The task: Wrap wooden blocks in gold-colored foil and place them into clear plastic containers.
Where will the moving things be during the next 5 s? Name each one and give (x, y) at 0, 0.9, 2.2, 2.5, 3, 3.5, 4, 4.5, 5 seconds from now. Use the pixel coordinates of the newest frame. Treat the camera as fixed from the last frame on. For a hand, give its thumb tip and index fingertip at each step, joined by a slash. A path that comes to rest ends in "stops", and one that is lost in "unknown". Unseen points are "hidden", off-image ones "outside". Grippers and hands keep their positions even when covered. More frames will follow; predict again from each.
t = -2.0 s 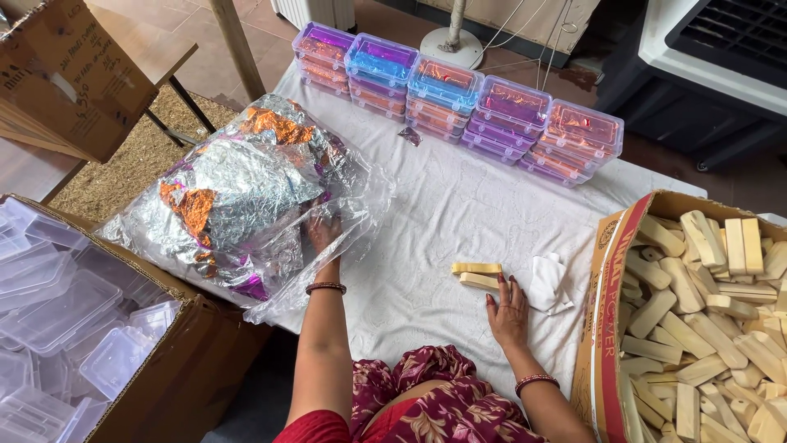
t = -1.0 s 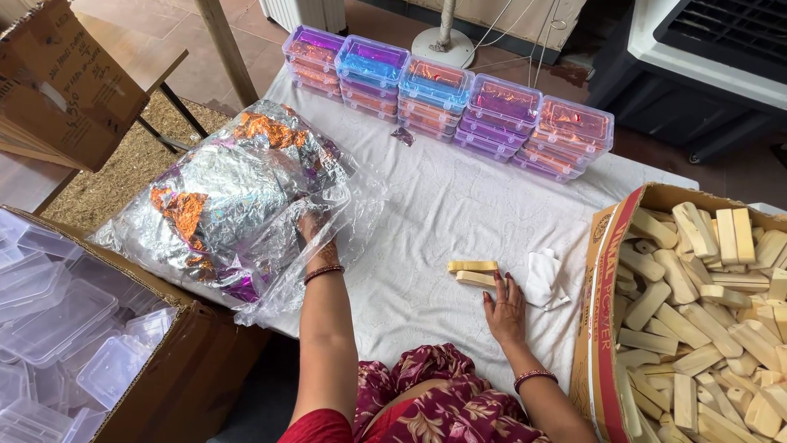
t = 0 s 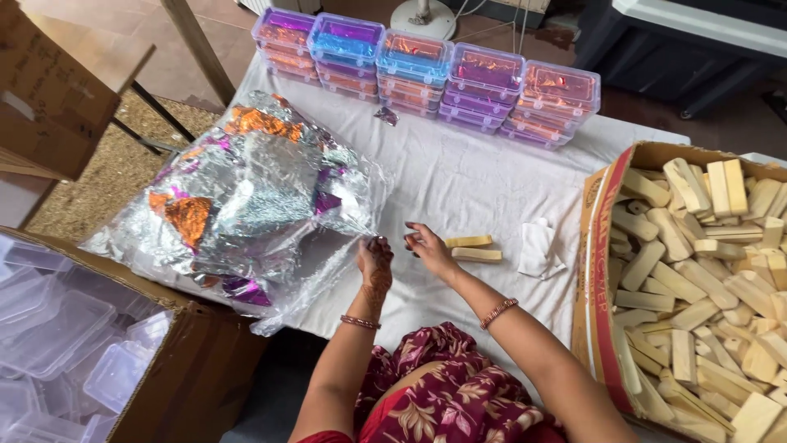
orange-gold and silver foil sheet: (354, 207) (389, 230) (410, 232) (402, 246) (423, 224) (446, 219) (454, 225) stops
pair of wooden blocks: (473, 249) (473, 249) (473, 249) (473, 249) (473, 249) (501, 240) (529, 231) (468, 243) (474, 242)
clear plastic bag of foil sheets: (240, 207) (238, 197) (238, 198) (236, 202) (243, 197) (259, 195) stops
left hand: (366, 236)/(376, 237) (338, 245)/(323, 215) (336, 219)/(333, 222) (331, 219)/(325, 217) (339, 208)/(338, 205) (414, 234)/(413, 224) (456, 263)/(449, 237) (442, 270)/(431, 214) (445, 259)/(456, 238)
right hand: (409, 242)/(408, 227) (440, 233)/(435, 228) (455, 237)/(455, 236) (430, 257)/(438, 254) (456, 242)/(454, 239) (461, 265)/(492, 217) (507, 259)/(537, 244) (464, 265)/(471, 236) (470, 266)/(481, 228)

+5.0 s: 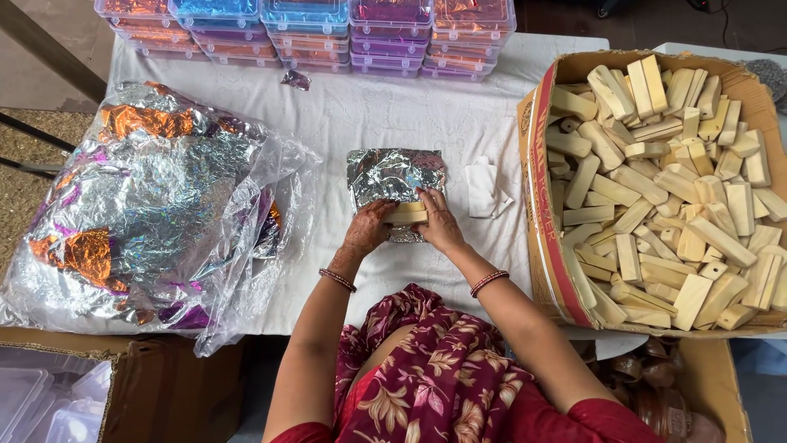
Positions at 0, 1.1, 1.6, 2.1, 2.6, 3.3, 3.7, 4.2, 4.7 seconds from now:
left hand: (390, 228)/(396, 204) (376, 205)/(382, 166) (397, 237)/(395, 186) (392, 218)/(397, 194) (404, 225)/(402, 207) (385, 215)/(379, 197) (392, 209)/(384, 207) (398, 201)/(402, 194) (408, 202)/(405, 202)
right hand: (416, 228)/(419, 187) (437, 220)/(430, 199) (430, 216)/(420, 194) (423, 224)/(419, 220) (422, 226)/(424, 222) (430, 214)/(436, 213) (427, 207)/(432, 206) (424, 204)/(432, 199) (422, 204)/(419, 204)

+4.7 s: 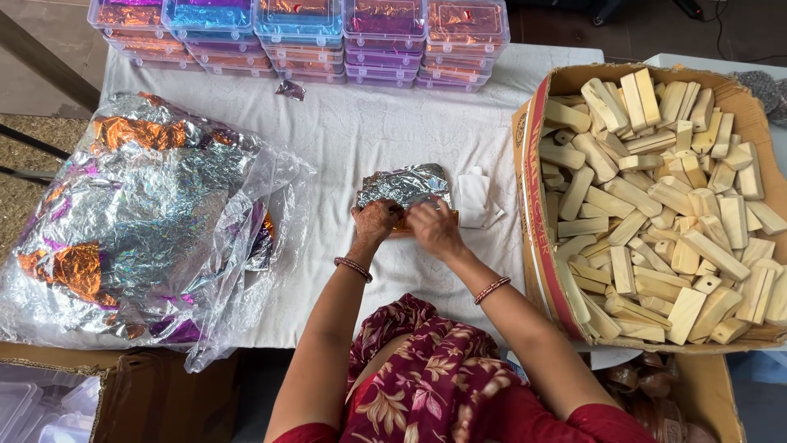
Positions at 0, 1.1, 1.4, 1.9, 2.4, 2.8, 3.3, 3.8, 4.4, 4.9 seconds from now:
left hand: (402, 213)/(400, 213) (400, 210)/(396, 207) (401, 212)/(399, 200) (402, 209)/(394, 199) (401, 210)/(394, 199) (399, 211)/(380, 197) (396, 214)/(362, 179) (396, 216)/(379, 216) (396, 213)/(382, 206) (395, 216)/(384, 214)
right hand: (416, 215)/(413, 216) (415, 209)/(421, 201) (425, 202)/(421, 206) (412, 212)/(415, 199) (410, 211)/(415, 204) (413, 212)/(419, 207) (417, 214)/(422, 204) (417, 214)/(423, 205) (418, 209)/(422, 197) (422, 213)/(430, 200)

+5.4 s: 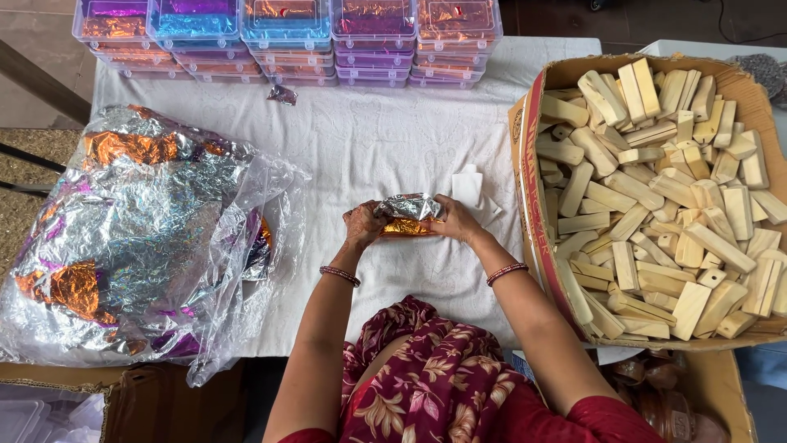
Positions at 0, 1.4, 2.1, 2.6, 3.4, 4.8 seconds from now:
right hand: (421, 224)/(432, 200) (417, 216)/(431, 208) (450, 208)/(447, 204) (408, 213)/(409, 209) (413, 230)/(406, 214) (423, 217)/(419, 189)

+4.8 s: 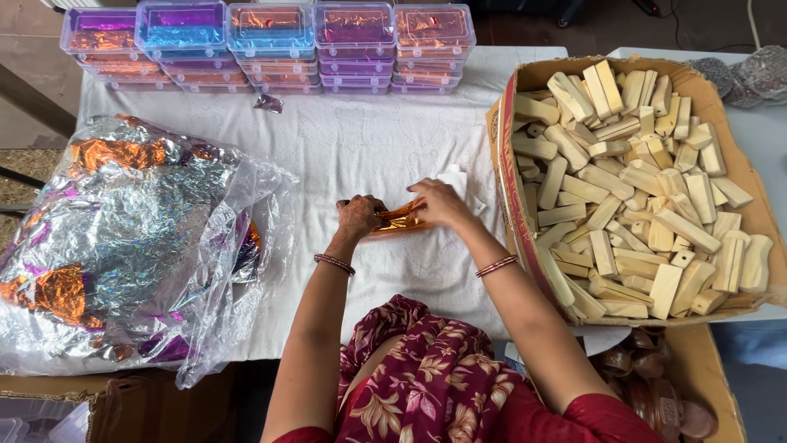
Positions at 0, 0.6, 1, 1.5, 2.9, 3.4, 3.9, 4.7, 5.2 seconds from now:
orange-gold and silver foil sheet: (398, 219) (396, 224) (389, 226) (393, 230) (388, 228) (386, 230) (390, 226) (394, 216) (391, 214)
left hand: (386, 223)/(385, 216) (382, 224)/(387, 222) (380, 232)/(387, 222) (380, 236)/(382, 217) (366, 224)/(377, 220) (354, 229)/(362, 229) (377, 235)/(381, 219) (382, 219)/(379, 210) (383, 216)/(381, 209)
right hand: (413, 217)/(408, 190) (416, 219)/(404, 221) (405, 227)/(402, 231) (409, 234)/(401, 217) (399, 240)/(393, 216) (405, 231)/(401, 236) (405, 226)/(402, 230) (420, 211)/(406, 208) (410, 218)/(399, 208)

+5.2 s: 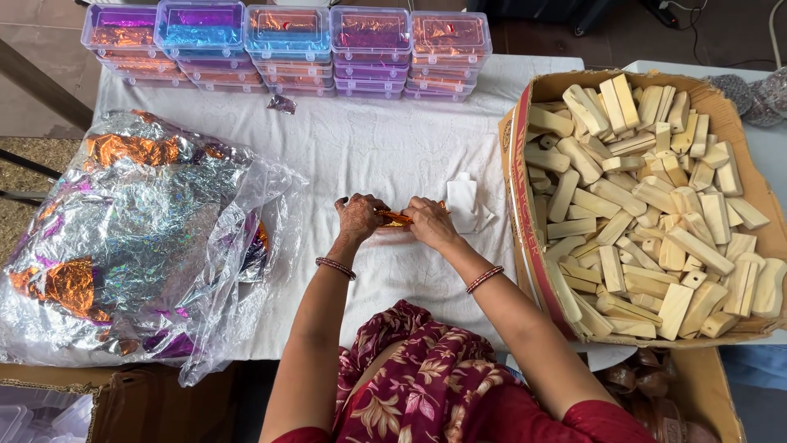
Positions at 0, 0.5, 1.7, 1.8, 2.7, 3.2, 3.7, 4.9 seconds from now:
orange-gold and silver foil sheet: (395, 219) (389, 222) (395, 222) (396, 222) (401, 221) (411, 221) (409, 221) (403, 221)
left hand: (386, 222)/(384, 214) (372, 218)/(362, 208) (378, 215)/(389, 202) (389, 217)/(385, 197) (393, 223)/(394, 214) stops
right hand: (413, 224)/(402, 214) (415, 225)/(405, 217) (419, 220)/(406, 215) (418, 220)/(407, 216) (414, 226)/(406, 219) (451, 208)/(446, 206) (442, 212)/(433, 209) (422, 220)/(416, 215)

